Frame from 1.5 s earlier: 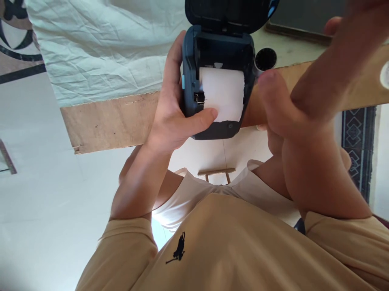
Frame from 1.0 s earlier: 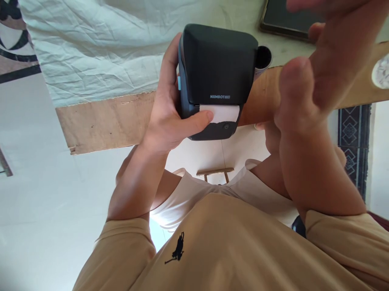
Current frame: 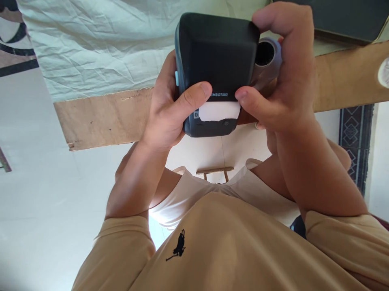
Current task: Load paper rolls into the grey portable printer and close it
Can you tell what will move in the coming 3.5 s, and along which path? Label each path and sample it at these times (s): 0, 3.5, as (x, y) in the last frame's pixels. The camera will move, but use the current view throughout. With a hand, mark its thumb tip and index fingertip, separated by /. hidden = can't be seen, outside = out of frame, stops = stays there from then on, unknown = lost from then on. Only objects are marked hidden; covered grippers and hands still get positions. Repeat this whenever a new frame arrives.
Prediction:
left hand: (189, 64)/(201, 42) (159, 45)/(199, 75)
right hand: (240, 101)/(243, 32) (312, 10)/(294, 13)

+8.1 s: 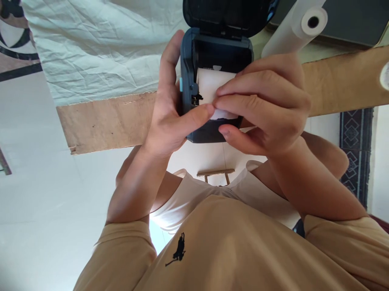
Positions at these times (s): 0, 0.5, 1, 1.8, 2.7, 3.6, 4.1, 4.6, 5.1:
grey portable printer: (217, 81) (221, 82) (224, 84) (222, 84) (219, 70) (216, 71) stops
left hand: (211, 102)/(198, 39) (214, 121)/(203, 33) (216, 115)/(216, 43) (205, 79)/(214, 66) (169, 54)/(210, 31) (164, 54)/(219, 46) (168, 53)/(210, 60) (166, 55)/(211, 57) (169, 56)/(199, 72)

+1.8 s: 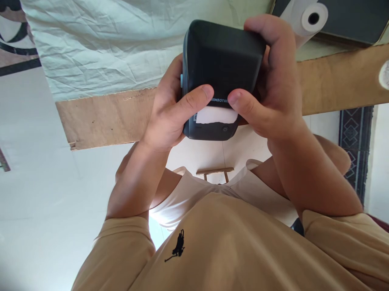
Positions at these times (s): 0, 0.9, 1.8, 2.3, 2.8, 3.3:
grey portable printer: (221, 79) (219, 65) (216, 67) stops
left hand: (204, 74)/(213, 62) (169, 49)/(209, 26) (164, 49)/(219, 40) (167, 48)/(209, 54) (165, 50)/(211, 52) (168, 51)/(198, 67)

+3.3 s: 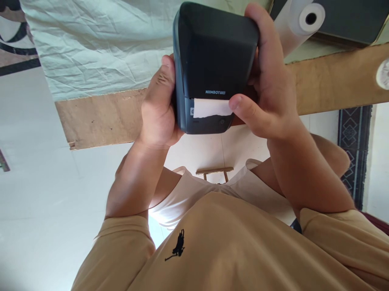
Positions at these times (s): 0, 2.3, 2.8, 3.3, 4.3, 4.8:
white paper roll with narrow core: (300, 24) (300, 24) (300, 24) (293, 34) hidden hidden
left hand: (167, 51)/(196, 67) outside/(218, 36) (179, 42)/(210, 61) (188, 61)/(205, 73) (178, 64)/(207, 71) (187, 63)/(213, 63)

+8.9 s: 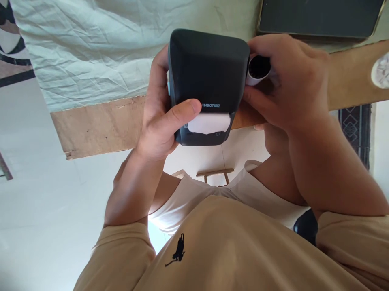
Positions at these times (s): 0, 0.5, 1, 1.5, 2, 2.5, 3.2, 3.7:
black smartphone: (319, 16) (311, 27) (305, 34) (288, 30) (304, 32) stops
left hand: (189, 119)/(188, 49) (201, 99)/(195, 57) (195, 111)/(197, 57) (197, 99)/(193, 49) (190, 111)/(191, 49) (195, 78)/(193, 31) (207, 100)/(201, 52) (209, 99)/(198, 49)

